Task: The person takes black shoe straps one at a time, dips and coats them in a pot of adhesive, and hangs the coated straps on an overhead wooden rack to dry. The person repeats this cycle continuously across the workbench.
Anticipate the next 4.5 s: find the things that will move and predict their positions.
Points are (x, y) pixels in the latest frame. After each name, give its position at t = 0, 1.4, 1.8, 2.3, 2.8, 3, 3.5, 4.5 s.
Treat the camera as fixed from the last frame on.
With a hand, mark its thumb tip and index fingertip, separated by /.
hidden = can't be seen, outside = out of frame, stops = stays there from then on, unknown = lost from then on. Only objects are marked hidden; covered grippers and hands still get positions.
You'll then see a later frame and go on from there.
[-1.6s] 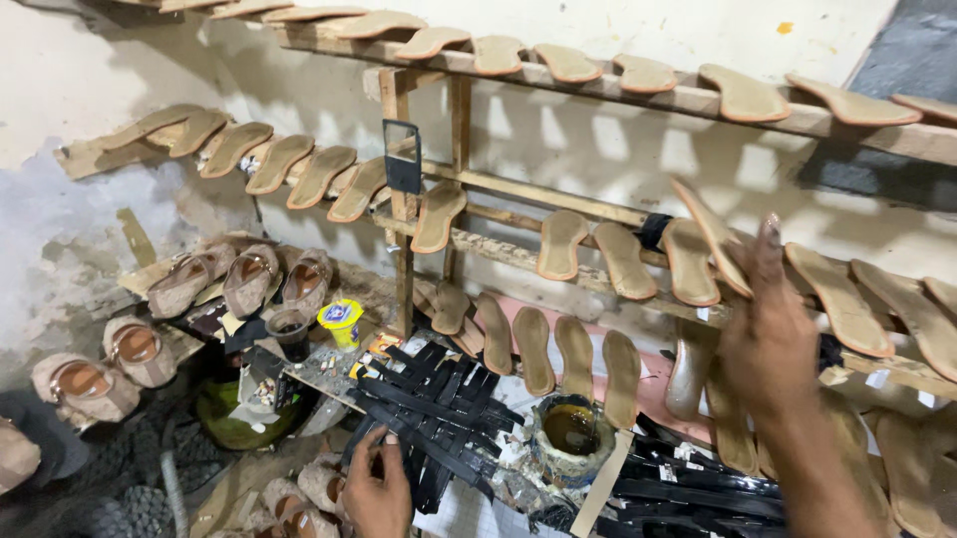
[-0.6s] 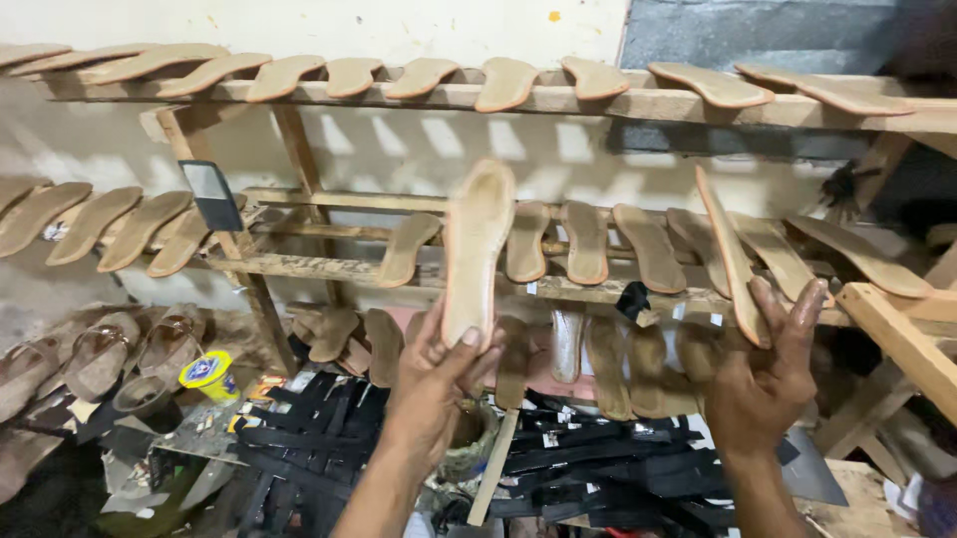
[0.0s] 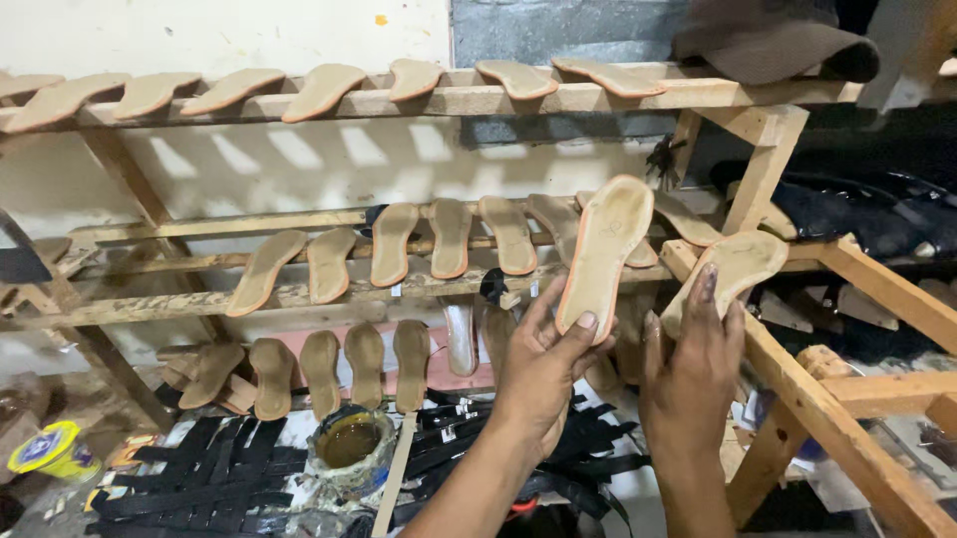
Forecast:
tan insole with orange edge: (728, 273) (557, 242) stops
tan insole with orange edge: (603, 257) (494, 256) stops
tan insole with orange edge: (265, 271) (264, 268) (379, 245) (419, 259) stops
tan insole with orange edge: (329, 265) (329, 265) (329, 265) (329, 265) (383, 271) (461, 270) (599, 222) (574, 232)
left hand: (591, 315)/(565, 277) (251, 292)/(240, 297) (377, 306)/(351, 283) (318, 297)/(308, 311) (397, 388)/(375, 360) (449, 419)/(437, 386) outside/(316, 510) (422, 463)/(427, 442)
right hand: (650, 324)/(707, 274) (521, 275)/(575, 208) (499, 320)/(534, 264) (511, 365)/(533, 310) (429, 376)/(496, 295) (428, 379)/(532, 298) (588, 256)/(636, 223) (480, 470)/(476, 406)

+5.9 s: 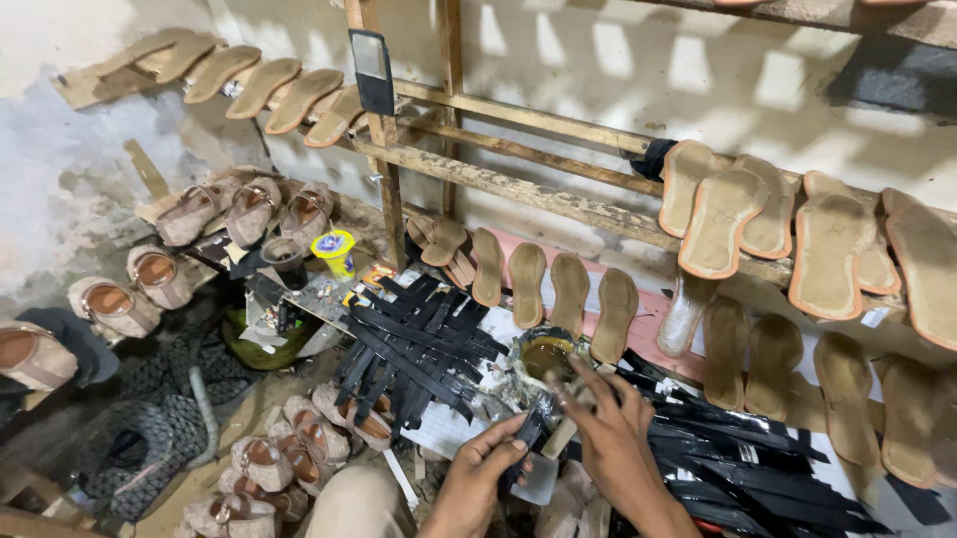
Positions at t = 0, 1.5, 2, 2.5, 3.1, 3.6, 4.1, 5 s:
black shoe strap: (523, 445) (501, 404) (532, 415) (546, 415) (550, 418) (512, 430) (451, 196) (400, 149)
left hand: (517, 446)/(525, 420) (506, 409)/(506, 381) (533, 419)/(536, 408) (536, 423)/(542, 407) (542, 439)/(544, 414) (480, 390)/(499, 380) (454, 412)/(460, 400) unknown
right hand: (585, 435)/(539, 396) (550, 374)/(549, 357) (552, 410)/(558, 359) (599, 425)/(560, 386) (595, 432)/(562, 397) (523, 460)/(554, 383) (458, 162)/(508, 107) (429, 130)/(452, 75)

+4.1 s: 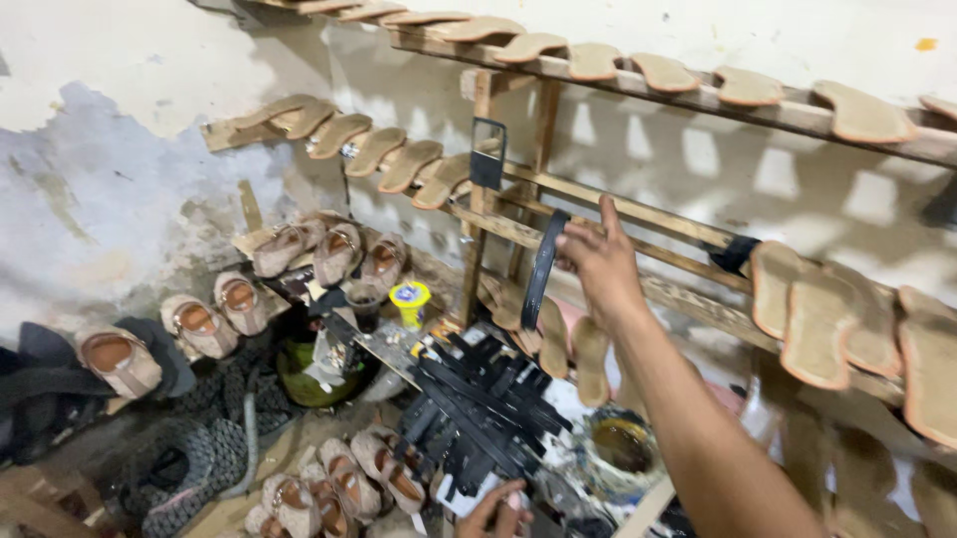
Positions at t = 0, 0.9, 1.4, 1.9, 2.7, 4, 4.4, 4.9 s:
black shoe strap: (543, 269) (494, 220) stops
black shoe strap: hidden hidden hidden hidden (548, 521) (569, 482) (612, 514) (570, 504)
right hand: (563, 242)/(610, 198) (528, 207)/(557, 164) (744, 508)/(732, 451) (827, 537)/(825, 494) (675, 513)/(707, 450) (637, 508)/(621, 469) (665, 529)/(626, 484) outside/(612, 491)

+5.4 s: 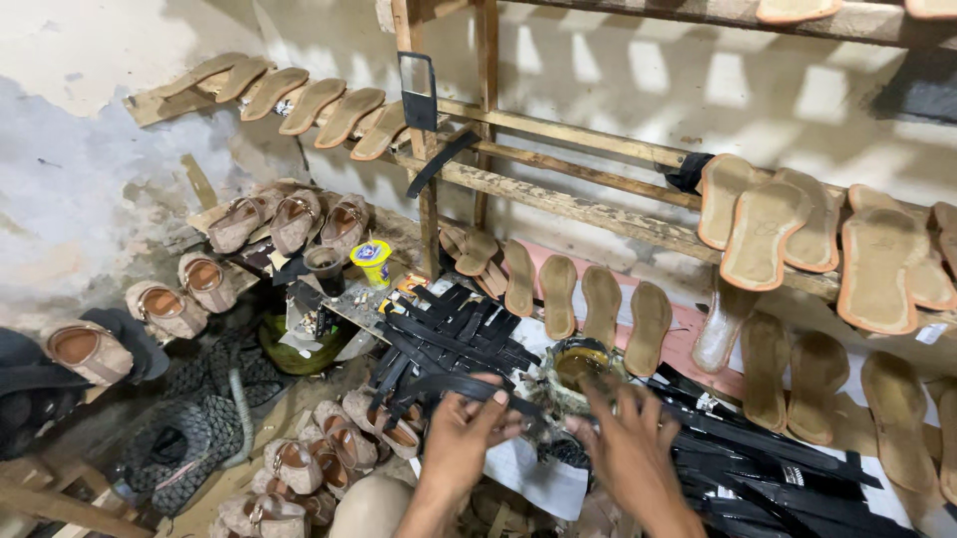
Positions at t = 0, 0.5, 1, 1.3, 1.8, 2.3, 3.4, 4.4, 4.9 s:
black shoe strap: (464, 389) (432, 377) (443, 382) (470, 382) (520, 379) (485, 170) (460, 172) stops
left hand: (506, 404)/(502, 388) (509, 387)/(485, 367) (510, 385)/(487, 369) (522, 399)/(502, 379) (504, 446)/(512, 426) (466, 396)/(469, 398) (444, 401)/(447, 402) (647, 465)/(649, 459) (554, 404)/(556, 391)
right hand: (573, 431)/(581, 378) (536, 440)/(528, 398) (542, 442)/(543, 393) (563, 431)/(566, 382) (527, 396)/(563, 313) (491, 149)/(523, 105) (495, 258)/(496, 212) (784, 445)/(795, 394) (617, 439)/(619, 388)

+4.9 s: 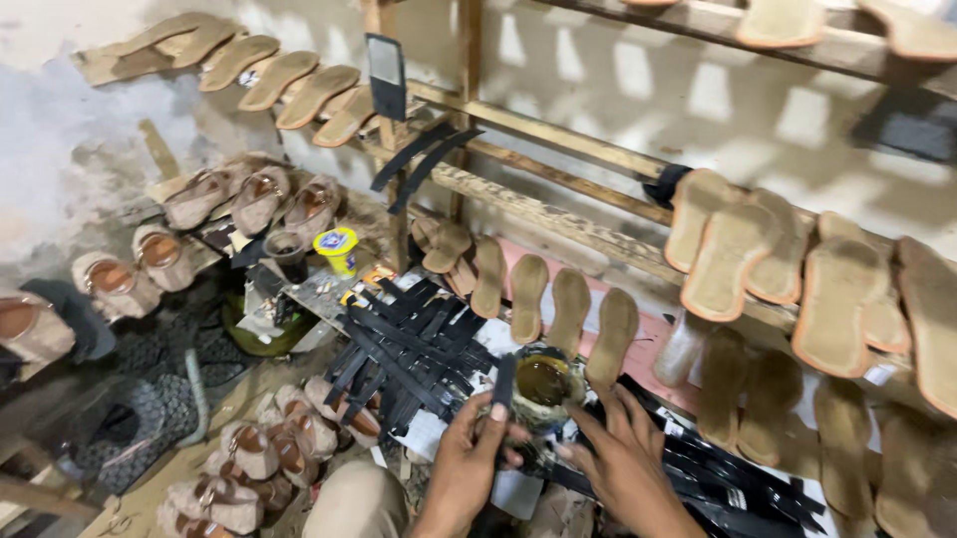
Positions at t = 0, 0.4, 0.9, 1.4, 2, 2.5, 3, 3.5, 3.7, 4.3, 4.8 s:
black shoe strap: (502, 392) (500, 409) (518, 429) (524, 439) (497, 447) (417, 391) (427, 404) (428, 420) (432, 419) (421, 418) (440, 418)
left hand: (504, 417)/(509, 402) (495, 419)/(499, 407) (511, 429)/(519, 418) (515, 449)/(520, 433) (495, 418)/(509, 415) (458, 391)/(440, 374) (467, 398)/(449, 381) (469, 413)/(446, 397) (476, 414)/(451, 396) (474, 414)/(449, 393) (481, 424)/(457, 398)
right hand: (565, 454)/(572, 402) (553, 418)/(553, 397) (553, 442)/(532, 400) (569, 435)/(535, 399) (528, 487)/(545, 413) (544, 424)/(548, 388) (528, 446)/(537, 402) (530, 473)/(518, 421) (535, 470)/(523, 419) (535, 465)/(535, 423) (541, 464)/(542, 415)

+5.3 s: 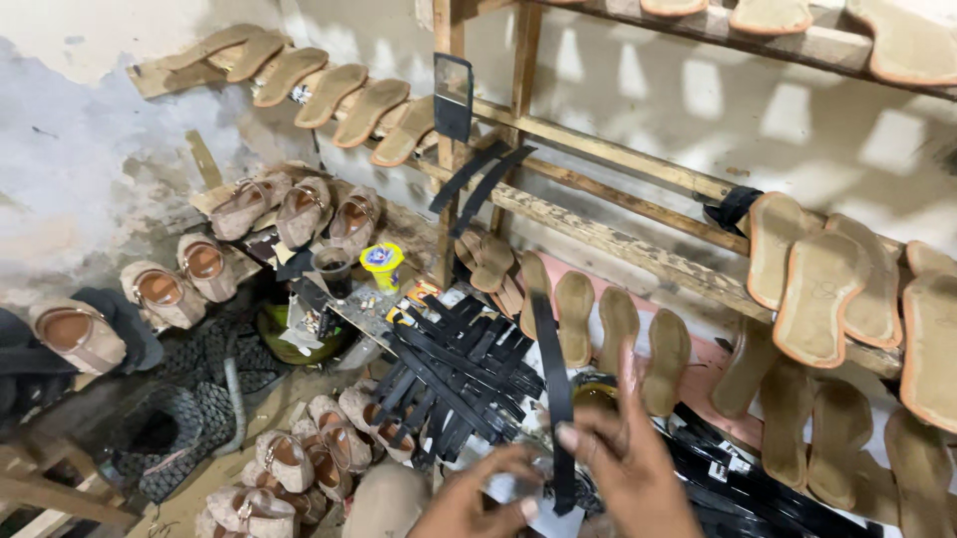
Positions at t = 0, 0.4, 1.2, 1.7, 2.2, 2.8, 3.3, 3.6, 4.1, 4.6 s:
black shoe strap: (556, 396) (529, 184) (499, 200) (506, 195) stops
black shoe strap: hidden hidden hidden hidden (733, 489) (716, 435) (518, 432) (546, 435) (583, 467) (553, 475)
left hand: (523, 505)/(520, 458) (438, 482)/(426, 442) (444, 459)/(433, 444) outside/(650, 513) (716, 513)/(705, 482) (685, 420)/(691, 420) (521, 437)/(525, 424) (538, 462)/(540, 437) (575, 485)/(583, 458) (515, 401)/(510, 389)
right hand: (564, 431)/(628, 344) (543, 167)/(604, 124) (516, 203)/(547, 158) (730, 491)/(740, 430) (758, 505)/(783, 444) (804, 507)/(821, 452) (598, 453)/(599, 413) (611, 453)/(603, 428) (649, 493)/(601, 447) (586, 513)/(605, 445)

